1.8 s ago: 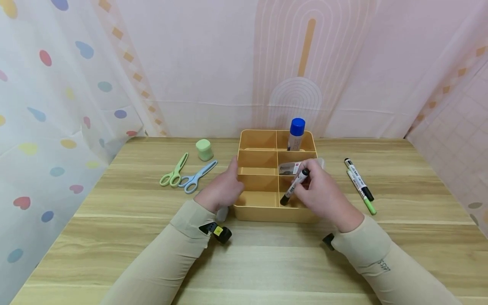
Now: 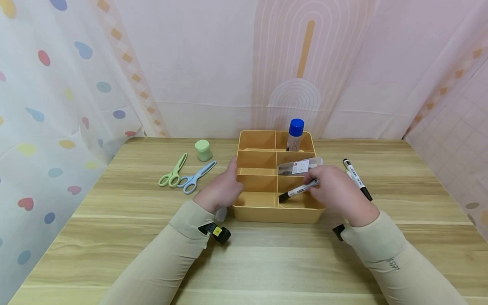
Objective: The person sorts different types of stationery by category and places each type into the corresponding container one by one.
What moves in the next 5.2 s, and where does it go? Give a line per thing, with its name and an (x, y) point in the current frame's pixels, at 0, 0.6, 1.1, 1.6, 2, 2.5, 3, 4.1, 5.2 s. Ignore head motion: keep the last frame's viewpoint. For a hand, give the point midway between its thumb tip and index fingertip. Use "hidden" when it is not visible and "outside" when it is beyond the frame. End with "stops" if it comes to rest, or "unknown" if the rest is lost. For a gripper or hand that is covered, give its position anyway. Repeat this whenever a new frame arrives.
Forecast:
thin white pen with green cap: (350, 175) (350, 175) (350, 175) (350, 175) (350, 175) (350, 175) (350, 175) (350, 175) (368, 202)
right hand: (296, 188) (296, 189) (296, 189) (301, 179) (322, 159) (343, 147) (348, 153) (342, 175) (342, 188)

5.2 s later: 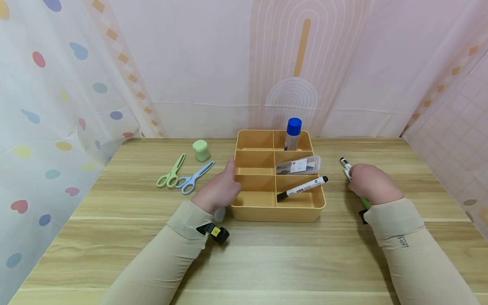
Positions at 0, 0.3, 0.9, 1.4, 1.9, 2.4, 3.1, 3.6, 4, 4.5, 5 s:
thin white pen with green cap: (364, 202) (365, 202) (343, 184) (342, 184) (341, 178) (342, 168) (350, 159) (352, 149) (350, 145) (342, 149) (330, 157)
right hand: (340, 186) (339, 186) (339, 189) (337, 189) (337, 184) (332, 177) (334, 152) (341, 141) (339, 137) (337, 134) (324, 141)

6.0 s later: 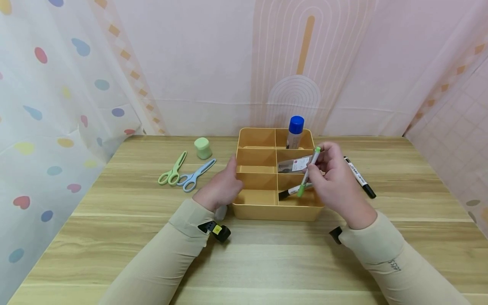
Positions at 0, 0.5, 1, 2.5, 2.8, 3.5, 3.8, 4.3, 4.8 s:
thin white pen with green cap: (308, 172) (303, 175) (297, 179) (290, 184) (289, 185) (289, 185) (289, 185) (295, 186) (299, 189)
right hand: (300, 159) (295, 163) (287, 168) (279, 175) (278, 177) (278, 177) (280, 178) (290, 174) (297, 177)

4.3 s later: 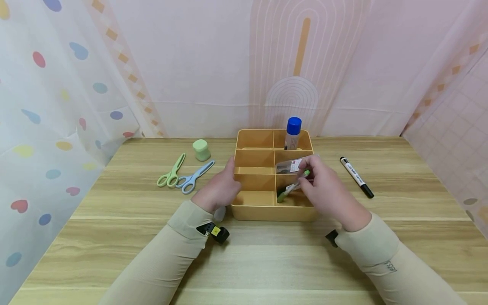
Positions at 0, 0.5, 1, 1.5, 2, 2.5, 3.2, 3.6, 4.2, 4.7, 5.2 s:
thin white pen with green cap: (294, 186) (298, 189) (299, 191) stops
right hand: (288, 175) (296, 178) (298, 180) (299, 187) (298, 187) (298, 186) (308, 165) (325, 153) (339, 150) (343, 155) (345, 162)

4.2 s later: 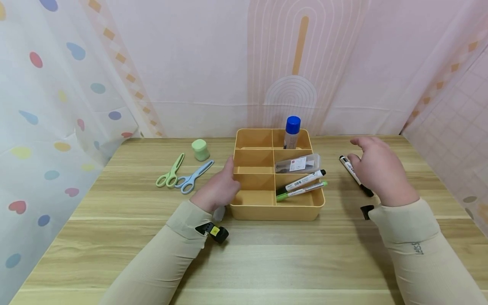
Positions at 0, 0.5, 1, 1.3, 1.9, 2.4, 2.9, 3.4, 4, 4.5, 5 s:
right hand: (338, 149) (342, 154) (345, 160) (345, 166) (345, 170) (346, 178) (347, 179) (347, 180) (347, 182) (346, 180) (344, 175)

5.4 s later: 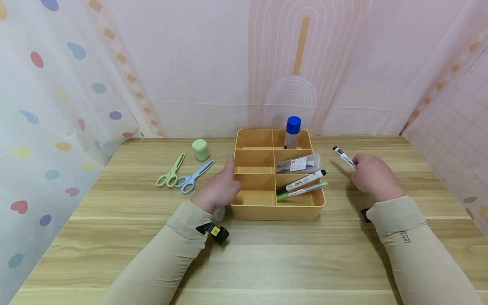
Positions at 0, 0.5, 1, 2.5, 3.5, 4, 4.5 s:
white marker with black cap: (350, 162) (349, 156) (346, 151) (343, 140) (330, 149) (317, 158) (309, 166)
right hand: (341, 171) (340, 166) (337, 159) (330, 148) (314, 155) (302, 164) (294, 167)

